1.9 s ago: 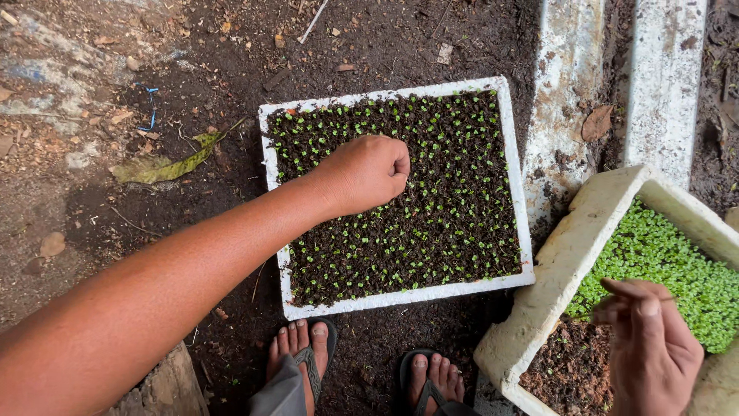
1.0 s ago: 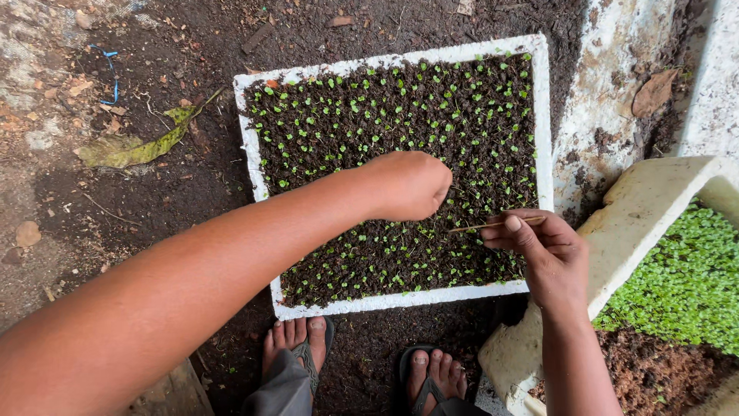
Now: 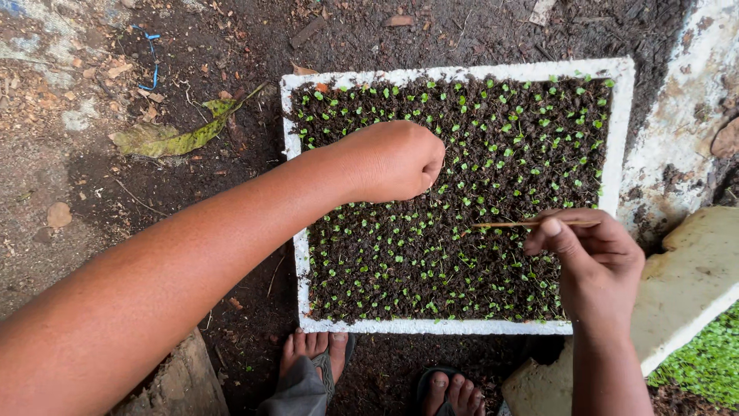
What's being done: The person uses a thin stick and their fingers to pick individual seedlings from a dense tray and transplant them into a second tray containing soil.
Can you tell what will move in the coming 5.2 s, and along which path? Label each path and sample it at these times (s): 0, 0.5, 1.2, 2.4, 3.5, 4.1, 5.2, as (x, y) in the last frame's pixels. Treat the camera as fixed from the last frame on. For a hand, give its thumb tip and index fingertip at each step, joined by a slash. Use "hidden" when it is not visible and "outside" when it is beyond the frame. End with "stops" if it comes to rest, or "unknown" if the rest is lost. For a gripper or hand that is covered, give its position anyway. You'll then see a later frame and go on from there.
thin wooden stick: (533, 224) (495, 245) (467, 233) (436, 243) (459, 263) (371, 294) (362, 291)
left hand: (415, 171)/(418, 190) (395, 208)/(401, 224) (360, 216)/(357, 229) (324, 227)/(320, 246) (318, 229)/(321, 244) (307, 267)/(294, 291) (336, 282)/(343, 274)
right hand: (546, 226)/(546, 220) (503, 242)/(505, 241) (479, 237)/(480, 226) (449, 250)/(449, 235) (470, 272)/(470, 257) (383, 305)/(375, 295) (371, 298)/(363, 291)

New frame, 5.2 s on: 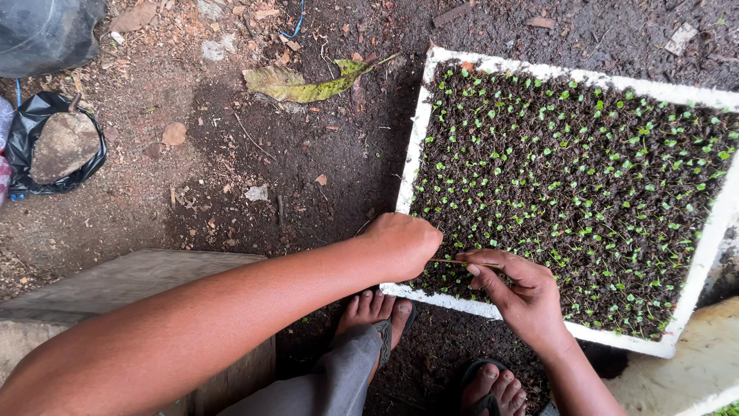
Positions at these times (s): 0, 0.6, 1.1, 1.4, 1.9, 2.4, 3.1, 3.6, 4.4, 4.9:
thin wooden stick: (464, 262) (465, 262) (453, 264) (454, 267) outside outside outside outside outside outside
left hand: (417, 255)/(423, 250) (419, 258)/(425, 251) (436, 229)/(443, 238) (444, 229)/(446, 235) (505, 255)/(495, 254) (617, 333)/(601, 332) outside outside outside outside
right hand: (474, 270)/(464, 263) (474, 268)/(464, 262) (464, 276)/(455, 266) (459, 282)/(459, 271) outside outside outside outside outside outside

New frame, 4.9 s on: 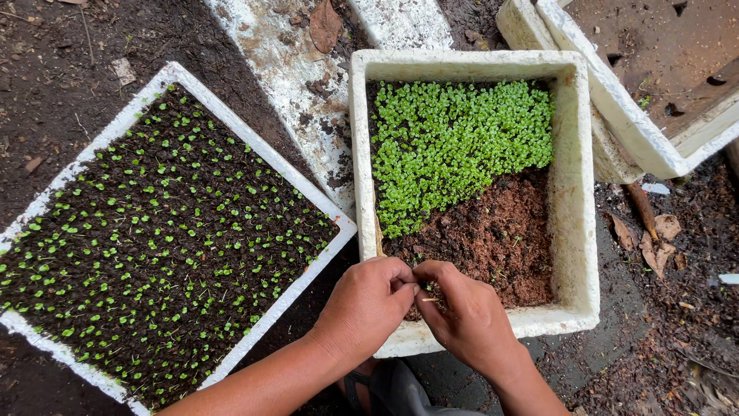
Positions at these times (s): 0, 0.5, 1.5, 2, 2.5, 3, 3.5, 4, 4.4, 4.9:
thin wooden stick: (428, 300) (448, 288) (455, 260) (387, 257) (278, 219) (189, 192) (178, 144) (184, 158) (114, 132) (119, 126)
tiny green seedling: (415, 288) (413, 284) hidden hidden (142, 267) (133, 250) (108, 205) (93, 166) (56, 178) (72, 169)
left hand: (407, 289)/(411, 295) (412, 282)/(408, 286) (374, 270)/(373, 275) (181, 254)/(186, 257) (126, 265)/(131, 266) (118, 250)/(126, 256) (108, 202)/(108, 205) (85, 164)/(93, 170) (51, 178)/(48, 185) (66, 165)/(66, 173)
right hand: (420, 296)/(420, 272) (418, 294)/(420, 287) (435, 269)/(438, 248) (392, 236)/(376, 231) (286, 199)/(280, 198) (187, 178)/(189, 175) (182, 136)/(176, 124) (187, 151)/(187, 140) (113, 125)/(114, 119) (125, 119)/(123, 111)

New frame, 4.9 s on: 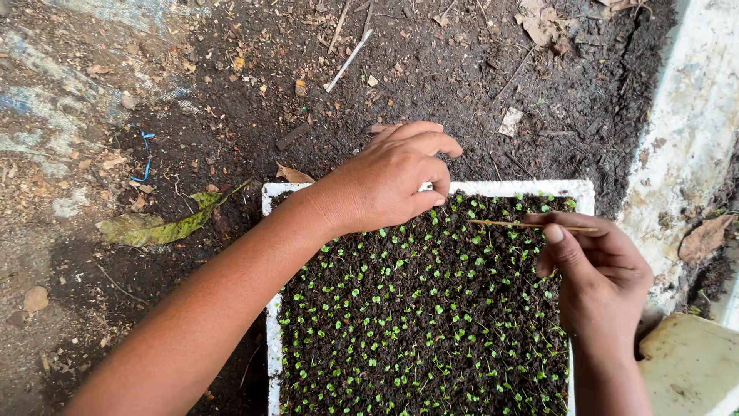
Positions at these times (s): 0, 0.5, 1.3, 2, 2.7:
thin wooden stick: (531, 225) (512, 235) (447, 252) (444, 251) (427, 254)
tiny green seedling: (443, 205) (419, 214) hidden hidden hidden
left hand: (442, 198)/(434, 202) (420, 205)/(412, 210) (391, 246)/(382, 259) (396, 243)/(385, 250) (404, 223)/(396, 230)
right hand: (551, 232)/(551, 221) (534, 238)/(535, 225) (464, 263)/(461, 247) (457, 259)/(453, 245) (443, 266)/(436, 256)

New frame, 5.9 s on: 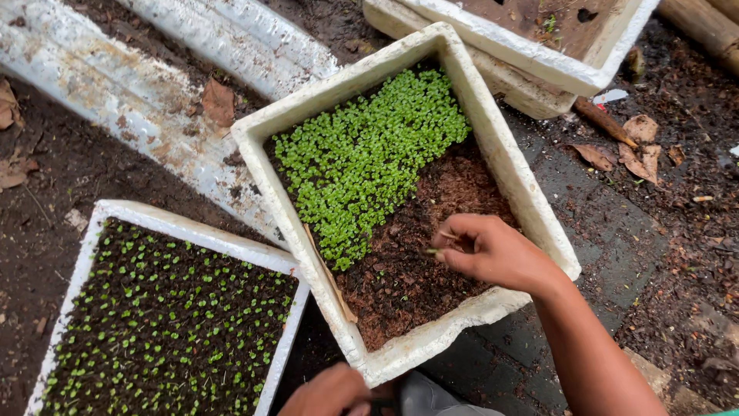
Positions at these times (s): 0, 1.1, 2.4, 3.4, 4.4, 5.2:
thin wooden stick: (448, 236) (414, 296) (439, 277) (412, 306) (407, 310) (409, 271)
tiny green seedling: (432, 251) (396, 308) (388, 312) (387, 312) (386, 316) (331, 306)
left hand: (367, 406)/(365, 401) (388, 320)/(385, 313) (393, 319)/(389, 330) (386, 310)/(388, 311) (395, 324)/(391, 310) (325, 309)/(332, 309)
right hand: (441, 255)/(437, 252) (394, 321)/(389, 311) (422, 298)/(427, 293) (392, 319)/(395, 318) (392, 315)/(390, 309) (420, 271)/(403, 270)

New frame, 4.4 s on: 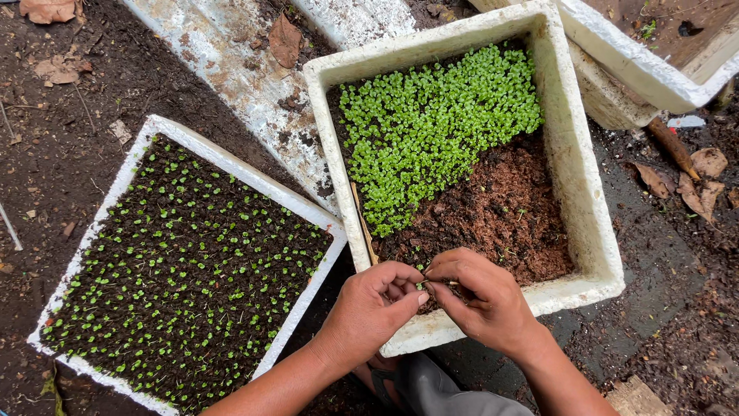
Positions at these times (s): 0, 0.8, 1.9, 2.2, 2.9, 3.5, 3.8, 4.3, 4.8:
thin wooden stick: (448, 283) (452, 247) (324, 218) (264, 227) (247, 248) (246, 273) (223, 308) (216, 310) (156, 342)
tiny green seedling: (420, 287) (368, 265) (203, 251) hidden hidden hidden hidden hidden hidden
left hand: (426, 296)/(423, 282) (361, 266)/(367, 268) (187, 256)/(206, 251) (199, 269)/(221, 271) (249, 286)/(259, 287) (220, 305)/(235, 303) (219, 328)/(232, 327) (178, 329)/(193, 326) (169, 356)/(181, 352)
right hand: (430, 286)/(430, 279) (464, 248)/(445, 245) (331, 212)/(328, 204) (264, 224)/(262, 211) (245, 256)/(246, 251) (247, 271)/(248, 266) (222, 308)/(221, 301) (214, 309)/(216, 301) (156, 343)/(155, 334)

